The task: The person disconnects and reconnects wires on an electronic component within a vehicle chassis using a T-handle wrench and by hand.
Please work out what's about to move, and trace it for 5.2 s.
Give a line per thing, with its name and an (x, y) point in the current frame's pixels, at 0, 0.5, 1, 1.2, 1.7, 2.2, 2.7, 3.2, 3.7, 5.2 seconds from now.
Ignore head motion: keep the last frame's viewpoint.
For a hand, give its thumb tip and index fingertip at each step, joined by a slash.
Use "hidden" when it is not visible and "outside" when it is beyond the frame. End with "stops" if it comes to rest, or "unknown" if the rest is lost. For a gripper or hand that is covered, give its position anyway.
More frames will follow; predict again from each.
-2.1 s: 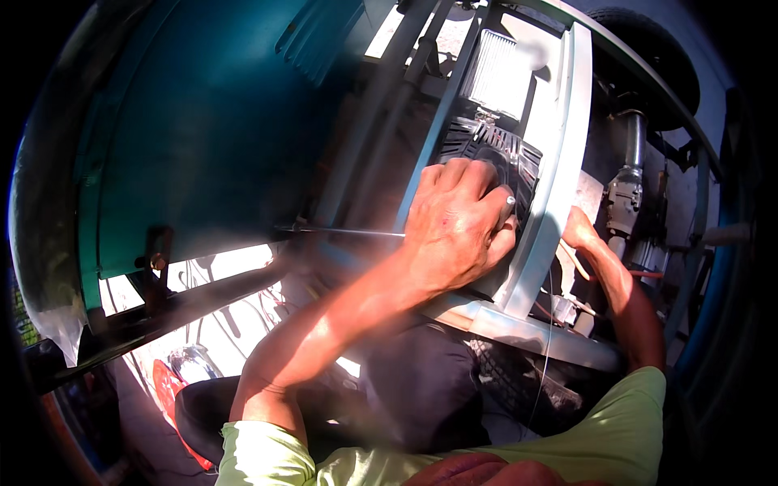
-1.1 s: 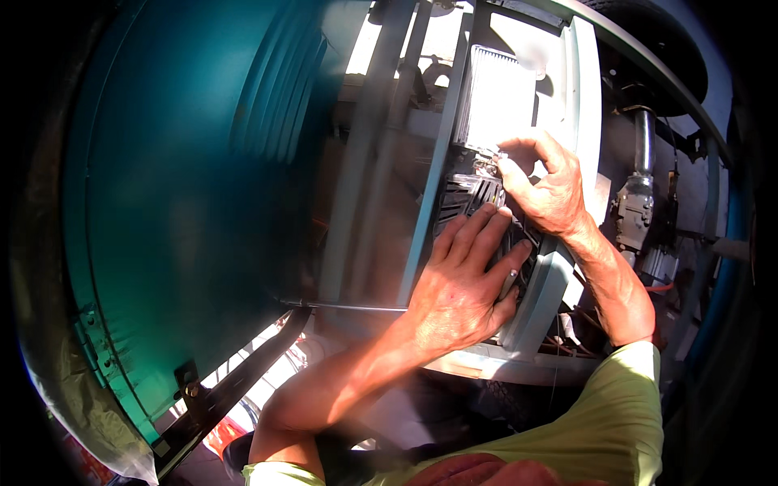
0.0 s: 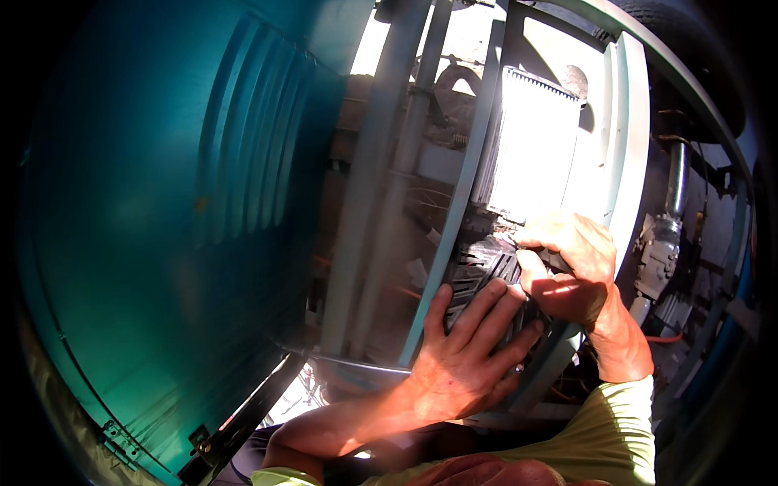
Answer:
metal T-handle socket wrench: (395, 369) (393, 357) (399, 350) (395, 362) outside (249, 448) (240, 367) (256, 378) (223, 306) (563, 78)
small metal bolt: (513, 242) (490, 209) (409, 130) (405, 139) (410, 148) (409, 157) (416, 155) (422, 166) (443, 178) hidden
left hand: (512, 370)/(536, 327) (516, 354)/(538, 314) (522, 351)/(539, 314) (514, 370)/(531, 341) outside unknown
right hand: (530, 247)/(528, 234) (508, 223)/(505, 203) (421, 141)/(408, 118) (417, 154)/(400, 126) (426, 157)/(405, 133) (419, 165)/(401, 141) (423, 160)/(404, 138) (425, 174)/(410, 158) (455, 186)/(432, 157) (545, 113)/(476, 126)

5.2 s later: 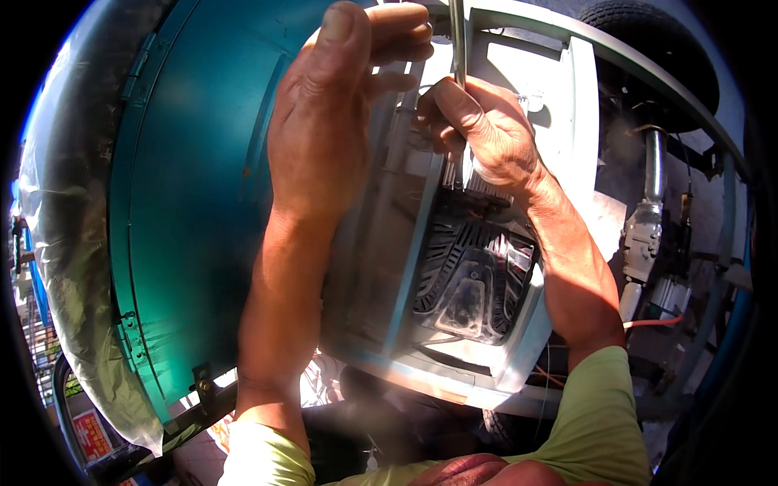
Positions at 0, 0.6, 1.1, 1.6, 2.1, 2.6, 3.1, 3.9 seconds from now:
metal T-handle socket wrench: (461, 67) (487, 54) (478, 54) (470, 59) (462, 60) (448, 62) stops
left hand: (306, 19)/(410, 19) (403, 214)/(433, 196) (404, 231)/(436, 204) (396, 228)/(437, 199) (404, 247)/(440, 204) (396, 247)/(434, 203) (400, 231)/(434, 201) (403, 255)/(430, 207)
right hand: (442, 88)/(415, 113) (475, 58)/(441, 92) (460, 60)/(435, 95) (452, 70)/(432, 95) (445, 77)/(425, 98) (429, 77)/(420, 104) (434, 77)/(422, 105) (432, 85)/(432, 108)

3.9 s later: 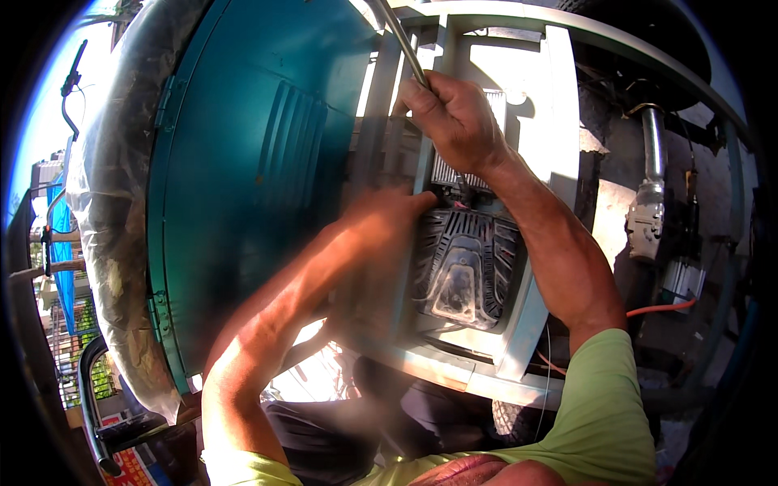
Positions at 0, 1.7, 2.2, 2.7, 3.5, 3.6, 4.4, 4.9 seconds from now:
metal T-handle socket wrench: (418, 73) hidden hidden hidden hidden hidden (413, 112) (447, 79)
left hand: (406, 249)/(430, 203) (317, 361)/(317, 359) (337, 377)/(336, 375) (329, 390)/(326, 391) (330, 385)/(328, 385) (320, 380)/(317, 380) (338, 351)/(337, 345) (386, 240)/(397, 212)

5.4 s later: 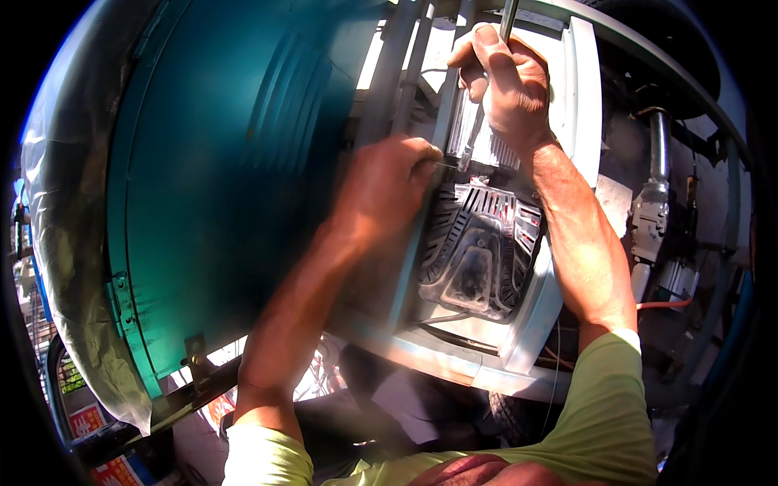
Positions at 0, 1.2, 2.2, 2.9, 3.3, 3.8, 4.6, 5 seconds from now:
metal T-handle socket wrench: (504, 36) (506, 34) (513, 35) (529, 35) stops
short thin metal wire: (447, 165) (448, 162) (470, 170) (452, 162) (468, 168) (451, 163) (450, 167) (461, 164)
left hand: (428, 166)/(432, 155) (432, 161)/(434, 154) (457, 174)/(459, 172) (431, 168)/(438, 160) (453, 176)/(458, 166) (430, 175)/(437, 165) (428, 179)/(437, 169) (439, 179)/(450, 168)
right hand: (481, 25)/(452, 61) (482, 28)/(452, 60) (487, 32)/(456, 56) (498, 29)/(472, 60) (497, 27)/(466, 56) (501, 29)/(469, 53) stops

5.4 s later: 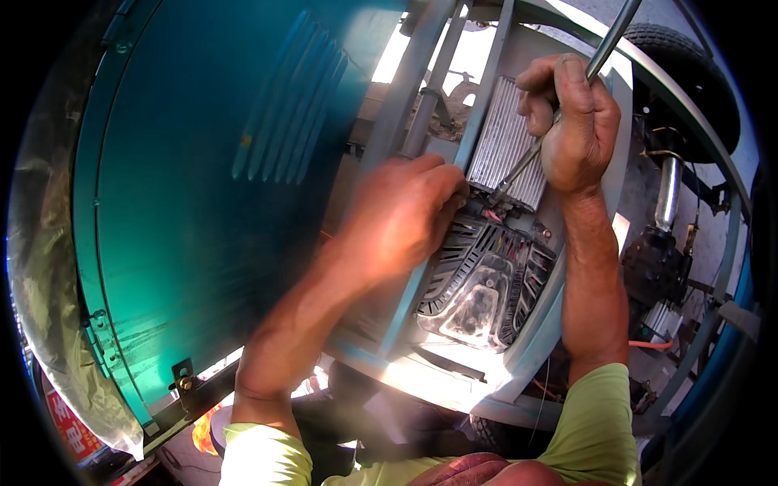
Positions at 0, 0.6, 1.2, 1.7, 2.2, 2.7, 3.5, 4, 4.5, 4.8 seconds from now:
metal T-handle socket wrench: (586, 80) (587, 84) (585, 97) (586, 102) (584, 100) (579, 101) (583, 94) (582, 87) stops
short thin metal wire: (473, 191) (475, 195) (480, 196) (480, 184) (470, 194) (468, 190) (438, 206) (349, 364) hidden hidden
left hand: (452, 199)/(457, 194) (458, 205)/(464, 195) (456, 207)/(466, 193) (465, 189)/(465, 189) (450, 200)/(451, 191) (449, 198)/(452, 185) (415, 218)/(419, 201) (333, 365)/(337, 356) (325, 369)/(326, 368) (335, 345)/(342, 334)
right hand: (571, 65)/(521, 80) (577, 60)/(529, 75) (597, 59)/(540, 67) (601, 62)/(549, 65) (601, 57)/(547, 65) (596, 61)/(538, 65) (590, 56)/(540, 61) unknown

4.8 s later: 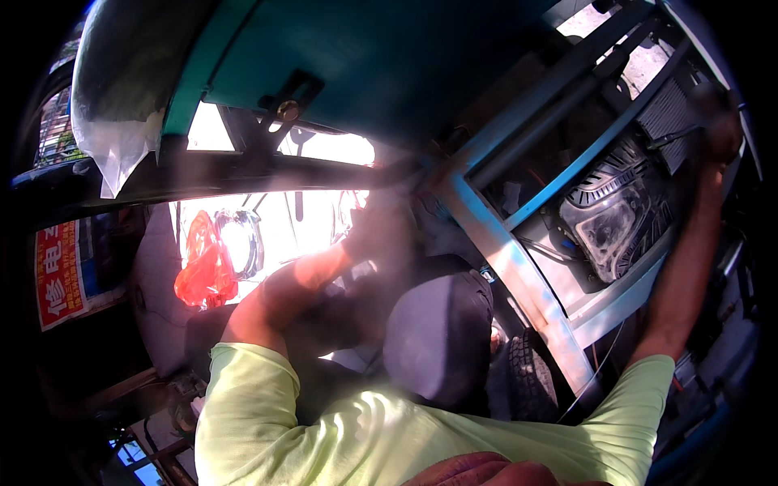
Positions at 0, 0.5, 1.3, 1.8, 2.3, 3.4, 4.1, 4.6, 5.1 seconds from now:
metal T-handle socket wrench: (705, 126) (694, 116) (709, 124) (710, 116) (714, 116) (703, 119) (686, 148) (587, 166) (456, 170)
yellow-handled needle-nose pliers: (413, 226) (376, 260) (367, 322) (607, 142) (617, 112) (276, 254) (300, 267) (307, 281) hidden
left hand: (386, 236)/(398, 228) (380, 255)/(375, 244) (314, 354)/(333, 350) (538, 172)/(534, 145) (581, 108)/(566, 93) (276, 261)/(267, 253) (306, 286)/(302, 288) (288, 272)/(287, 273) (307, 204)/(309, 207)

